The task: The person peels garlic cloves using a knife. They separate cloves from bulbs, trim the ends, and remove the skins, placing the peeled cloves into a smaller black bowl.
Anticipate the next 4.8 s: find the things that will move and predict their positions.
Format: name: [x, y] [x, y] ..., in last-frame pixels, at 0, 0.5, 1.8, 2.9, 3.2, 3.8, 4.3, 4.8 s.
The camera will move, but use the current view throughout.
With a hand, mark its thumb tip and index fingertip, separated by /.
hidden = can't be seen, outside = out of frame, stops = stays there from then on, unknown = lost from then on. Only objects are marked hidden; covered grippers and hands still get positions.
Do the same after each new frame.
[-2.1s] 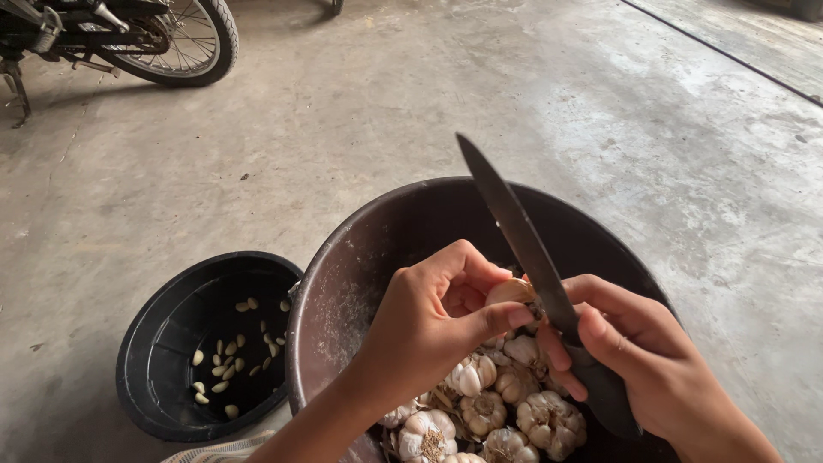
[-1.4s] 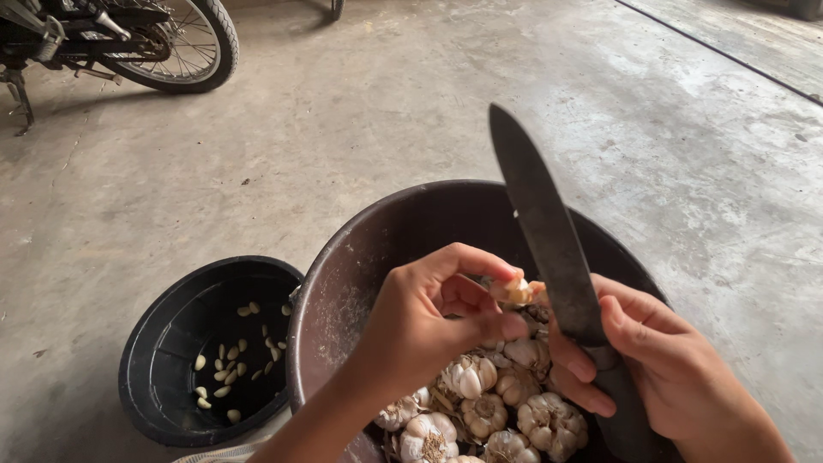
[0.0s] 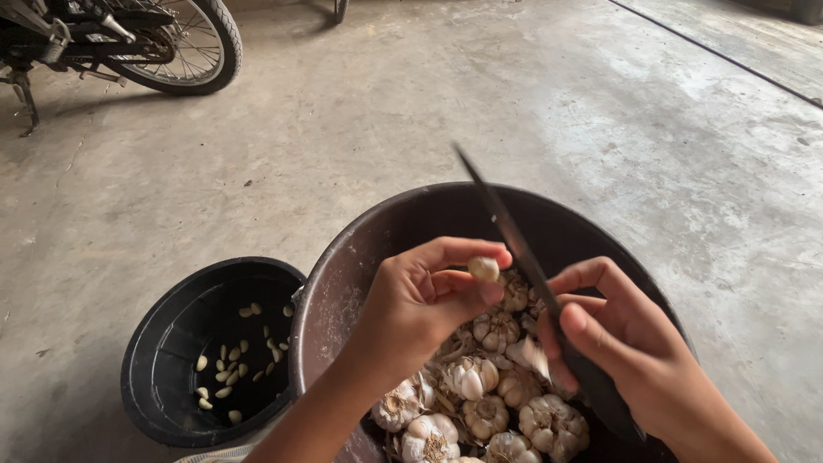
black-handled kitchen knife: [547, 296] [518, 305] [515, 309] [521, 309] [525, 298] [535, 288] [551, 283] [531, 304]
garlic clove: [484, 269] [499, 296] [500, 291] [505, 286] [504, 290] [509, 283] [495, 279] [499, 289]
left hand: [502, 292]/[506, 257] [520, 311]/[506, 293] [512, 309]/[515, 272] [508, 305]/[502, 280] [506, 305]/[495, 288] [510, 304]/[504, 277] [509, 305]/[505, 270] [511, 306]/[493, 276]
right hand: [566, 299]/[542, 291] [545, 340]/[514, 282] [546, 343]/[519, 285] [551, 340]/[517, 285] [550, 334]/[519, 282] [562, 322]/[529, 273] [572, 303]/[537, 274] [556, 329]/[519, 284]

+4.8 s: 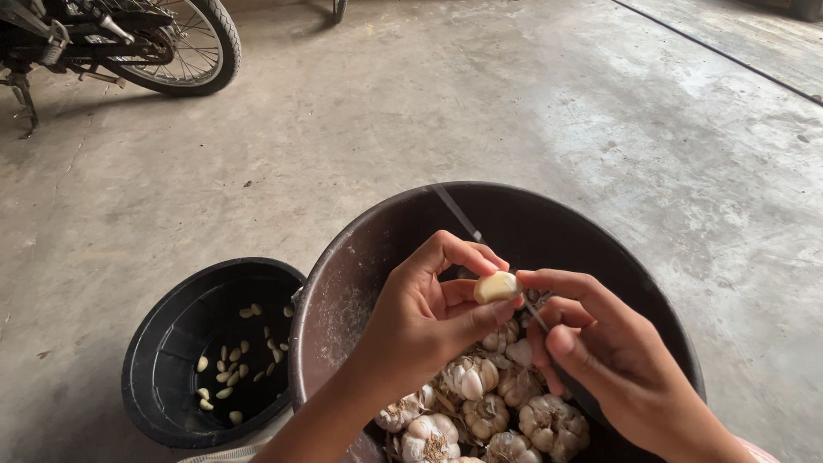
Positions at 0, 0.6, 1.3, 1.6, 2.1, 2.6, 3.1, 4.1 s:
black-handled kitchen knife: [529, 304] [528, 295] [528, 288] [550, 274] [510, 309] [509, 302] [516, 300] [523, 303]
left hand: [509, 306]/[490, 276] [508, 309]/[483, 292] [506, 297]/[481, 284] [497, 307]/[479, 289] [500, 300]/[501, 276] [500, 307]/[503, 280] [499, 310]/[500, 279] [523, 320]/[493, 279]
right hand: [554, 328]/[517, 283] [549, 324]/[525, 278] [552, 319]/[536, 275] [565, 304]/[545, 272] [535, 346]/[530, 286] [537, 341]/[527, 277] [539, 337]/[521, 276] [554, 336]/[516, 288]

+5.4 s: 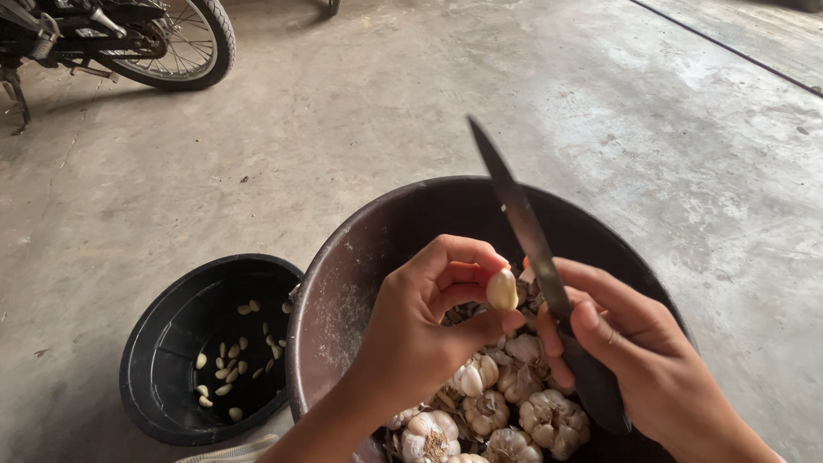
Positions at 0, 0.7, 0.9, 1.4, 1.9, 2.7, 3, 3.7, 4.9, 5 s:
black-handled kitchen knife: [548, 277] [511, 301] [512, 302] [513, 298] [539, 280] [527, 293] [530, 297] [521, 286] [518, 293] [524, 289]
left hand: [520, 322]/[503, 274] [514, 309]/[507, 273] [512, 308]/[502, 289] [514, 306]/[498, 302] [517, 306]/[497, 294] [519, 307]/[501, 290] [515, 302]/[501, 288] [514, 298]/[504, 292] [510, 300]/[505, 295] [509, 303]/[504, 295]
right hand: [579, 305]/[527, 268] [540, 341]/[519, 281] [537, 343]/[517, 280] [537, 339]/[518, 279] [570, 316]/[531, 269] [558, 330]/[526, 281] [564, 328]/[519, 279] [553, 330]/[517, 278] [557, 334]/[520, 281] [560, 330]/[520, 281]

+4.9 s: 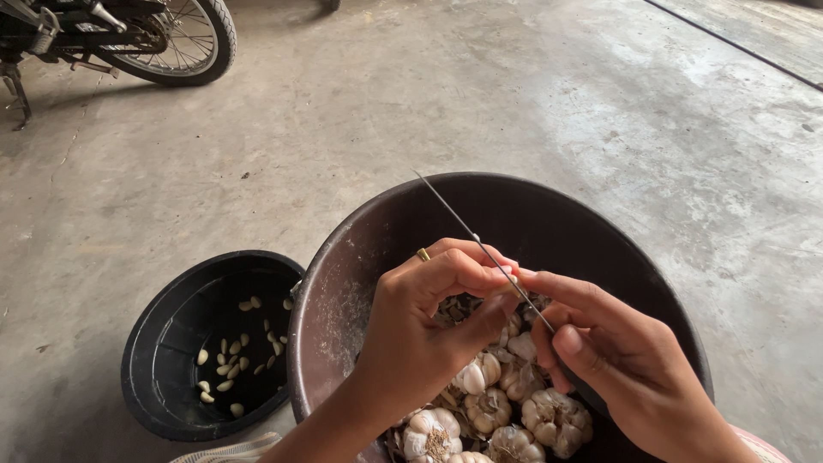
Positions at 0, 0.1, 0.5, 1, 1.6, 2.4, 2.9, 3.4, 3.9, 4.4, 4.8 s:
black-handled kitchen knife: [521, 292] [527, 288] [553, 284] [546, 293] [551, 290] [527, 294] [529, 298] [549, 289] [548, 293] [536, 296] [549, 288]
left hand: [513, 299]/[508, 294] [512, 303]/[507, 294] [520, 294]/[518, 280] [510, 293]/[505, 277] [515, 296]/[510, 272] [519, 309]/[501, 285] [521, 307]/[498, 286] [519, 304]/[503, 286] [511, 290]/[510, 275] [507, 289]/[502, 275] [507, 287]/[509, 276]
right hand: [561, 334]/[523, 279] [564, 330]/[523, 279] [586, 305]/[525, 282] [576, 314]/[526, 284] [570, 300]/[533, 295] [561, 333]/[523, 284] [560, 333]/[517, 282] [579, 304]/[529, 280] [574, 312]/[535, 296] [565, 320]/[521, 285] [578, 307]/[536, 277]

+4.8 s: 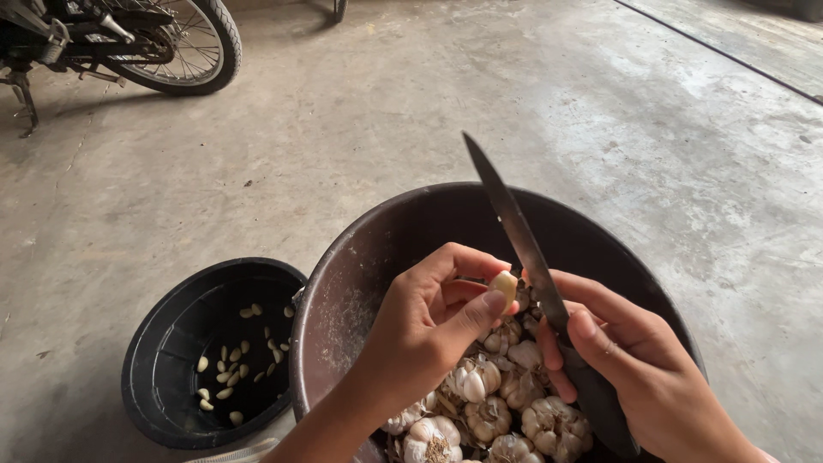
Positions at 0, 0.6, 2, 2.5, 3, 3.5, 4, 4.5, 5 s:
black-handled kitchen knife: [548, 293] [532, 305] [561, 297] [551, 319] [529, 326] [545, 309] [522, 321] [556, 306] [555, 306]
garlic clove: [503, 288] [500, 295] [489, 288] [498, 298] [502, 295] [505, 302] [502, 302] [503, 294] [415, 255]
left hand: [507, 291]/[508, 281] [510, 302]/[509, 295] [499, 289]/[507, 271] [504, 312]/[504, 284] [507, 311]/[499, 291] [508, 315]/[504, 290] [516, 325]/[505, 296] [507, 313]/[507, 277] [418, 268]/[427, 250]
right hand: [576, 312]/[535, 282] [562, 329]/[520, 287] [575, 303]/[565, 295] [569, 320]/[525, 299] [556, 343]/[513, 300] [570, 323]/[525, 294] [550, 344]/[513, 301] [575, 310]/[528, 285] [569, 315]/[563, 300]

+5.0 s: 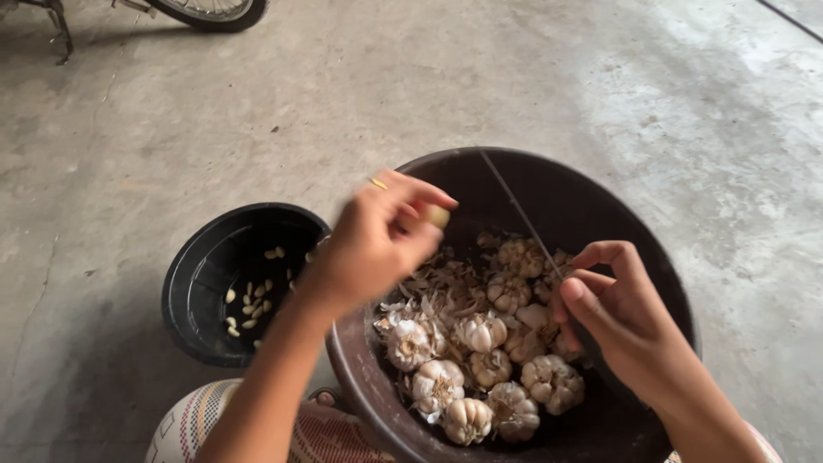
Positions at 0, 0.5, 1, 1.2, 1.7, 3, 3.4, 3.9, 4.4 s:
black-handled kitchen knife: [559, 275] [581, 255] [589, 244] [587, 247] [586, 246] [571, 260] [594, 247] [586, 258] [580, 258]
garlic bulb: [481, 332] [481, 332] [481, 332] [490, 338] [494, 332] [537, 312] [501, 299] [445, 243] hidden
garlic clove: hidden hidden hidden hidden hidden hidden [550, 290] [544, 292] [529, 255]
left hand: [436, 228]/[446, 213] [313, 217]/[319, 190] [484, 315]/[493, 306] [478, 370]/[471, 332] [476, 361]/[470, 334] [553, 351]/[554, 279] [526, 353]/[514, 269] [559, 305]/[568, 283] [528, 255]/[501, 265]
right hand: [571, 284]/[568, 271] [590, 265]/[592, 247] [601, 254]/[597, 227] [597, 256]/[590, 223] [600, 256]/[581, 230] [546, 314]/[548, 246] [563, 290]/[577, 226] [561, 299]/[564, 220] [605, 256]/[580, 257]

